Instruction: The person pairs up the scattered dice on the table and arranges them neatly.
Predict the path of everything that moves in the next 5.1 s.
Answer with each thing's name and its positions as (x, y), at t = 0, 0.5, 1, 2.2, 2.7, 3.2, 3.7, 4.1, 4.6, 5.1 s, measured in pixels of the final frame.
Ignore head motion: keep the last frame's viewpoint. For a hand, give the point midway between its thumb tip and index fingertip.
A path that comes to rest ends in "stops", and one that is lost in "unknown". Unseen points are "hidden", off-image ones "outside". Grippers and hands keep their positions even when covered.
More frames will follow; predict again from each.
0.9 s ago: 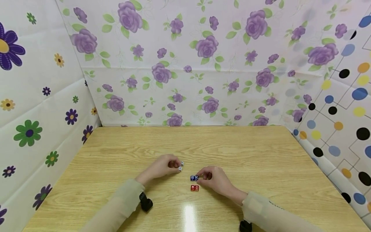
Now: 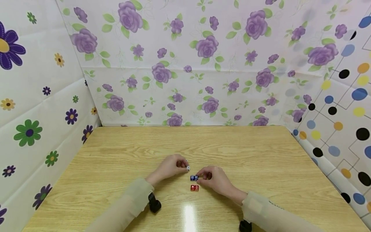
white die: (188, 168) (191, 169) (192, 169) (194, 169) stops
right hand: (195, 177) (195, 177) (195, 178) (195, 178) (195, 177) (195, 177) (198, 171) (195, 168) stops

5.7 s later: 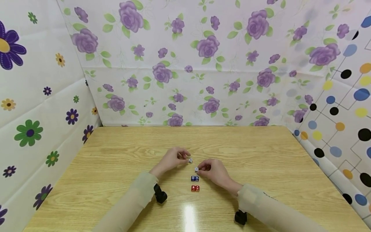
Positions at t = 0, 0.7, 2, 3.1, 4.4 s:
white die: (191, 160) (190, 161) (193, 169) stops
left hand: (187, 157) (188, 161) (190, 168) stops

